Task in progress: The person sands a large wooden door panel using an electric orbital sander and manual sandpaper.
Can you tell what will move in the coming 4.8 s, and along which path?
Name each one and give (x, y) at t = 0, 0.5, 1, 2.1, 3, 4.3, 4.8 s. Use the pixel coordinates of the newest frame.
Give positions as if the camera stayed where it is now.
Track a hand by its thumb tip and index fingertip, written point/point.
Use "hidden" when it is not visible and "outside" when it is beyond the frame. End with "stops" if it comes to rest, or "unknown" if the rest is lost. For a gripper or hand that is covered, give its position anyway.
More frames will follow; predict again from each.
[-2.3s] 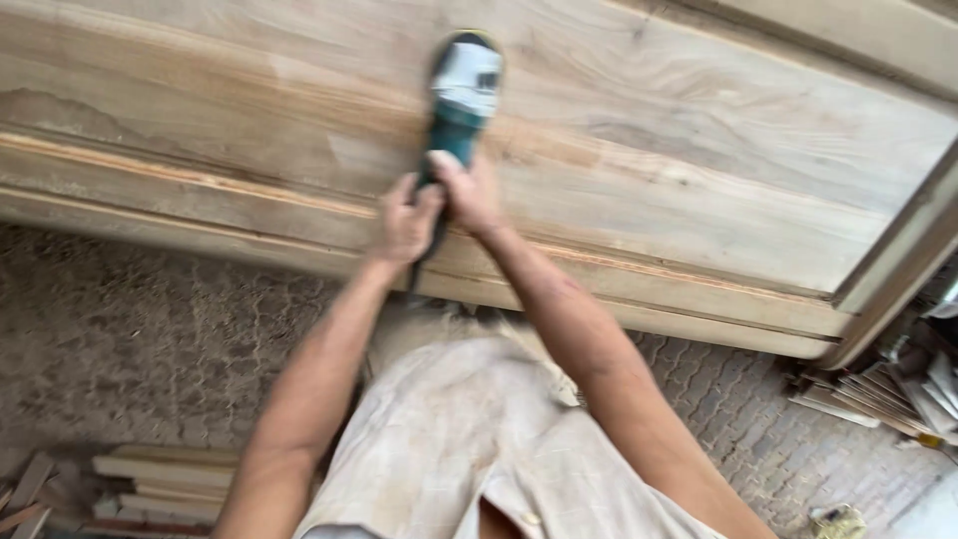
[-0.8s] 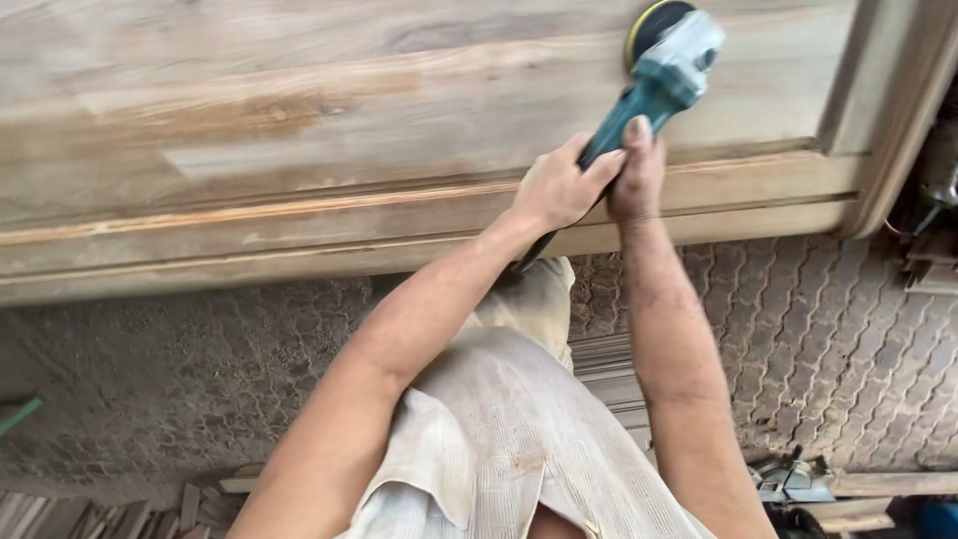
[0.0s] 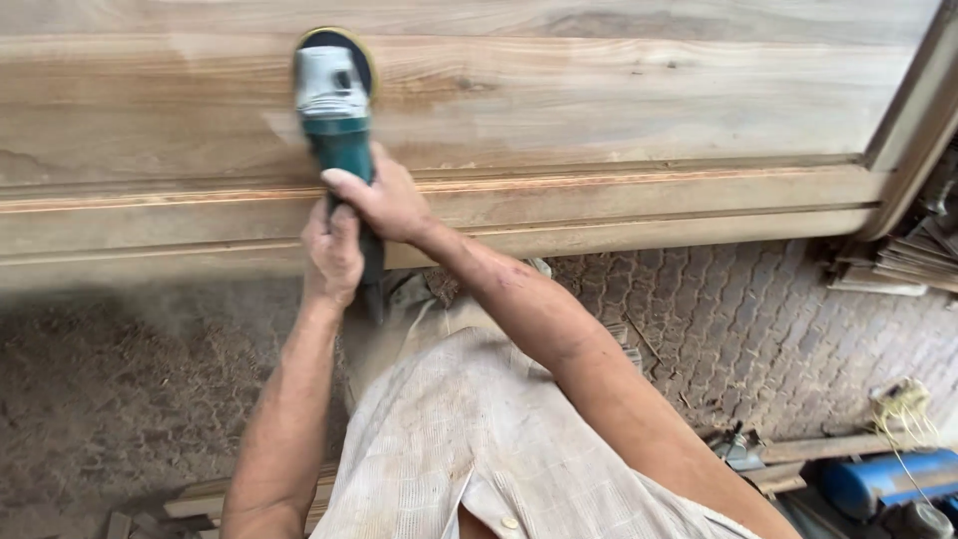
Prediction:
teal and silver electric sander: (337, 123) (320, 152) (569, 138) (697, 180) (754, 168) (361, 182) (563, 187)
left hand: (345, 209)/(360, 187) (339, 230)/(350, 205) (558, 212)/(545, 202) (671, 240)/(638, 238) (719, 221)/(690, 221) (349, 271)/(352, 262) (512, 247)/(498, 238)
right hand: (334, 174)/(345, 146) (323, 201)/(345, 178) (554, 186)/(545, 162) (686, 216)/(653, 186) (731, 198)/(705, 177) (346, 233)/(361, 204) (527, 217)/(523, 196)

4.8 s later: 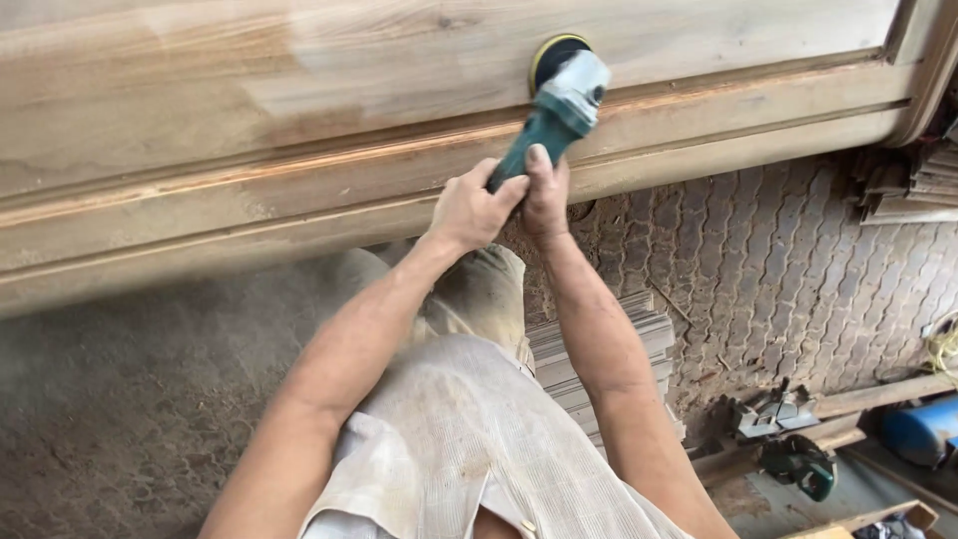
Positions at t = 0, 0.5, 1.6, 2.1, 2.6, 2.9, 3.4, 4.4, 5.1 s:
teal and silver electric sander: (561, 109) (393, 140) (430, 115) (288, 159) outside outside (266, 158) outside (250, 104)
left hand: (517, 179)/(501, 178) (374, 221)/(368, 225) (393, 197)/(394, 202) (268, 246)/(279, 244) outside/(44, 283) outside (225, 243)/(252, 237) outside (217, 192)/(240, 196)
right hand: (528, 149)/(521, 133) (370, 190)/(381, 161) (404, 166)/(408, 155) (266, 214)/(287, 183) outside/(9, 252) outside (243, 211)/(275, 183) outside (245, 156)/(267, 145)

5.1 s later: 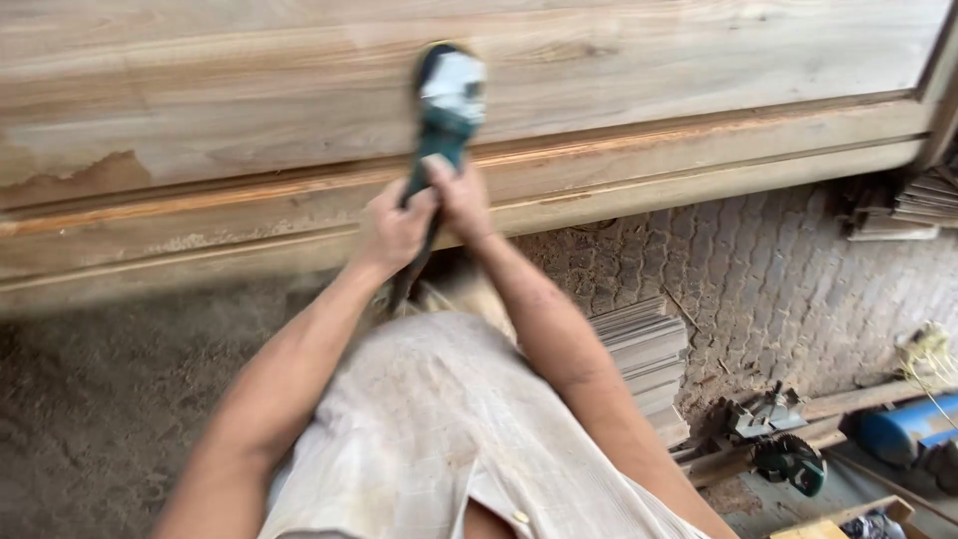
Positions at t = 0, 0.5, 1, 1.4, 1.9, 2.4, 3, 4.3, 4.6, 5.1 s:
teal and silver electric sander: (446, 120) (413, 128) (226, 165) (550, 111) (557, 96) (264, 132) (487, 96) (207, 101) outside outside
left hand: (431, 192)/(424, 197) (391, 202)/(392, 209) (251, 231)/(262, 215) (543, 173)/(524, 182) (539, 160)/(519, 172) (295, 197)/(305, 176) (503, 163)/(489, 162) (201, 199)/(225, 192) outside/(9, 235) outside
right hand: (430, 163)/(431, 154) (401, 171)/(401, 164) (236, 214)/(258, 189) (530, 160)/(521, 157) (542, 139)/(529, 131) (275, 179)/(298, 156) (478, 152)/(476, 155) (203, 160)/(222, 148) outside outside

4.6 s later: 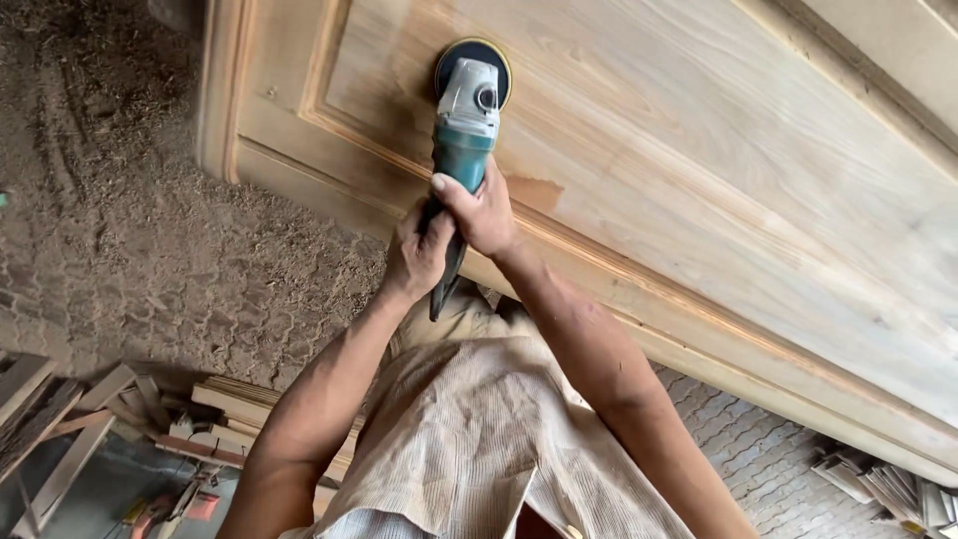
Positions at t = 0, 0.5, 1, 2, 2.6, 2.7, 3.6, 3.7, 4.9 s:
teal and silver electric sander: (465, 130) (406, 90) (422, 143) (441, 11) outside outside outside (528, 15) (479, 73)
left hand: (450, 218)/(463, 209) (389, 193)/(417, 181) (444, 226)/(447, 213) (457, 112)/(452, 92) (448, 90)/(461, 97) (439, 73)/(454, 76) (402, 53)/(426, 83) (447, 84)/(462, 110) (416, 142)/(432, 153)
right hand: (449, 184)/(462, 165) (385, 151)/(398, 129) (405, 198)/(410, 177) (418, 66)/(433, 66) (432, 16)/(438, 30) (430, 1)/(435, 12) (430, 36)/(433, 39) (481, 65)/(482, 58) (431, 104)/(430, 101)

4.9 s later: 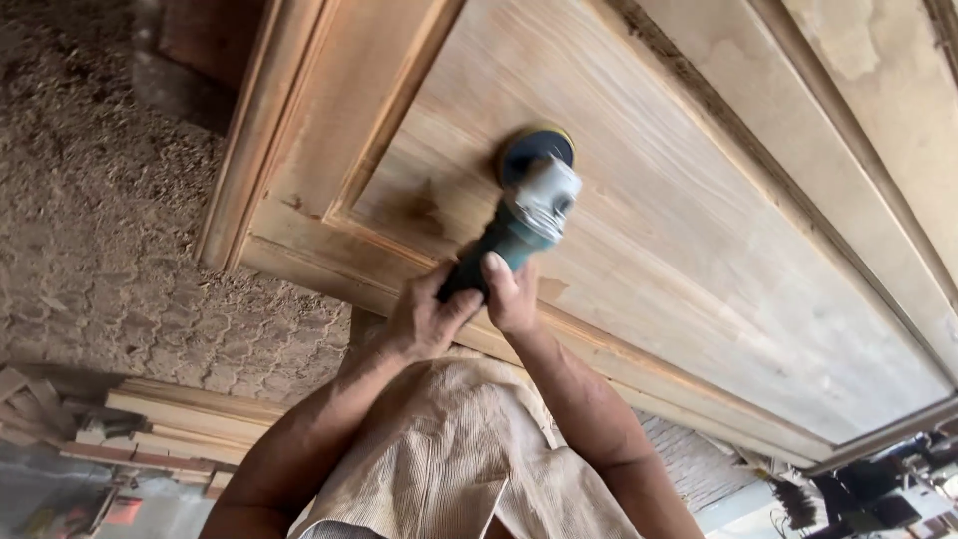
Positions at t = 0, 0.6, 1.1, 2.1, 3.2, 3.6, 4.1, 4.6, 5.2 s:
teal and silver electric sander: (527, 217) (480, 205) (590, 303) (582, 319) (483, 300) (443, 261) (583, 331) (476, 287) (695, 387)
left hand: (469, 285)/(469, 272) (435, 293)/(439, 275) (528, 349)/(514, 334) (534, 388)/(520, 360) (433, 366)/(433, 350) (413, 342)/(418, 309) (535, 389)/(518, 358) (442, 359)/(438, 316) (655, 419)/(627, 396)
right hand: (485, 251)/(474, 231) (441, 253)/(437, 238) (550, 318)/(542, 302) (546, 350)/(539, 327) (434, 336)/(435, 311) (413, 310)/(422, 271) (551, 361)/(543, 334) (452, 333)/(472, 286) (671, 398)/(653, 372)

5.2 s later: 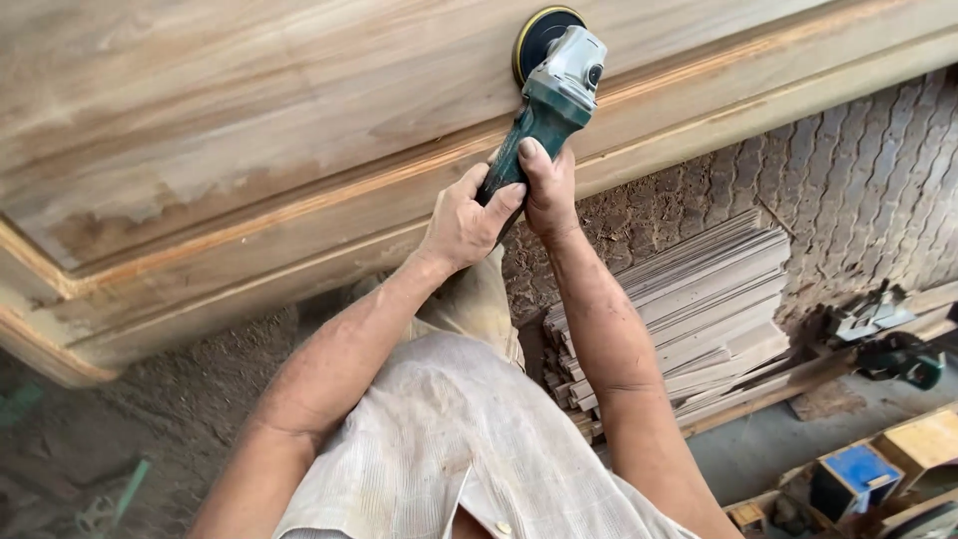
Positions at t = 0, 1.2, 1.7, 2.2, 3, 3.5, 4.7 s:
teal and silver electric sander: (558, 93) (177, 238) (98, 272) (136, 252) (121, 255) (177, 221) (289, 206)
left hand: (521, 186)/(505, 189) (187, 339)/(223, 302) (169, 344)/(203, 318) (190, 330)/(229, 308) (181, 331)/(227, 305) (245, 304)/(284, 290) (372, 258)/(389, 253)
right hand: (525, 141)/(514, 131) (172, 301)/(189, 265) (92, 347)/(124, 301) (154, 317)/(183, 277) (142, 316)/(169, 275) (196, 287)/(224, 250) (314, 270)/(327, 232)

